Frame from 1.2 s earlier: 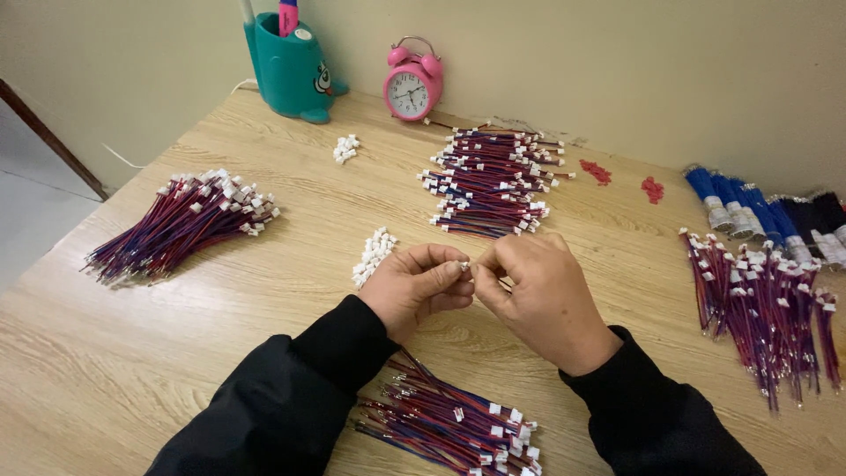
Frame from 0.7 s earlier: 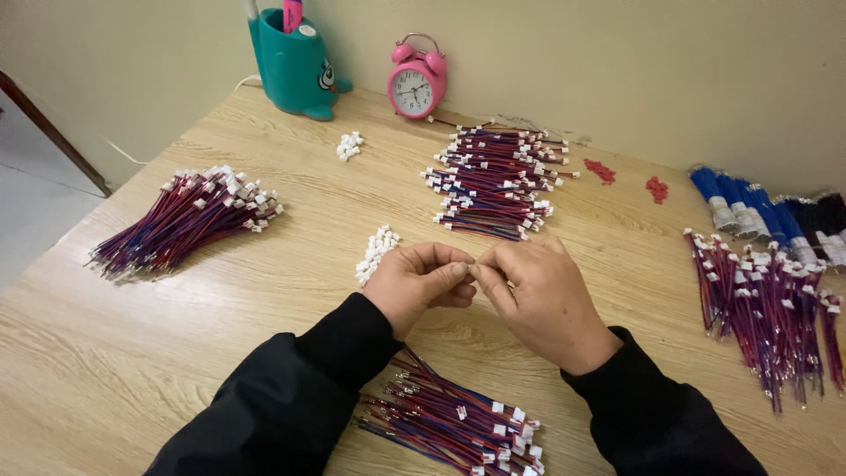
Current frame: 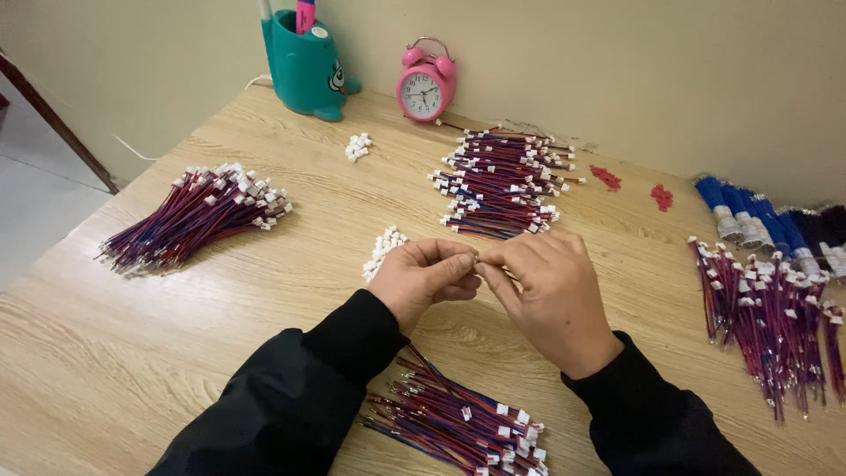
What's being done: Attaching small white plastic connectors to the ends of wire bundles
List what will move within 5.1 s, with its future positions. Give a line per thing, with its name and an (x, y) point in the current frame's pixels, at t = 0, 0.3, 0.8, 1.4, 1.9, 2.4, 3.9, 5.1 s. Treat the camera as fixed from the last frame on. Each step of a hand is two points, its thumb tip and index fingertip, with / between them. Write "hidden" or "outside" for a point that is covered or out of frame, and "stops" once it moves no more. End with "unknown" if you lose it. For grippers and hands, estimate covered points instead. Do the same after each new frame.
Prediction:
left hand: (470, 259)/(474, 254) (468, 262)/(473, 259) (467, 262)/(471, 260) (464, 257)/(468, 256) (462, 255)/(468, 252) (470, 270)/(473, 263) (460, 259)/(456, 242) (462, 262)/(463, 244)
right hand: (478, 265)/(483, 265) (476, 267)/(483, 267) (482, 267)/(486, 269) (484, 264)/(483, 269) (493, 257)/(488, 255) (493, 275)/(493, 268) (498, 256)/(487, 261) (488, 268)/(490, 276)

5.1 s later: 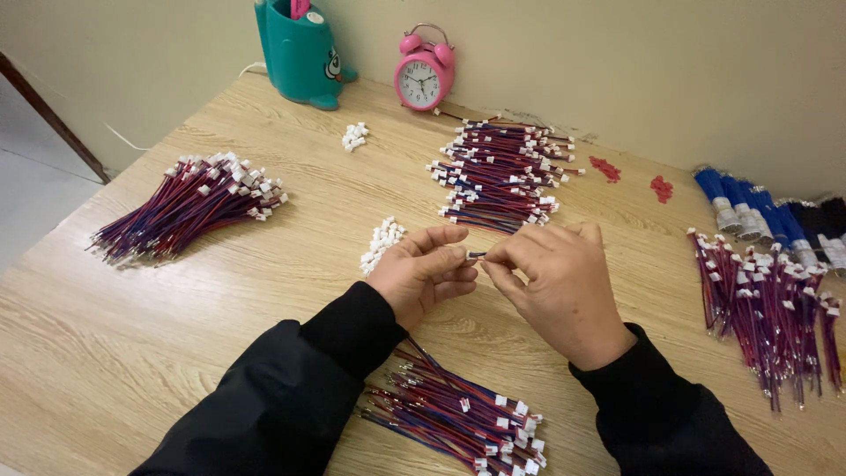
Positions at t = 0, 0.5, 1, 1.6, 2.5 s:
short red and blue wire bundle: (486, 257) (497, 263) (496, 264) (504, 241) hidden
left hand: (462, 253)/(462, 236) (466, 256)/(464, 235) (468, 256)/(466, 238) (444, 347)/(451, 333) (437, 326)/(436, 279)
right hand: (488, 259)/(491, 267) (489, 261)/(489, 265) (482, 260)/(484, 265) (518, 252)/(506, 244) (540, 250)/(521, 279)

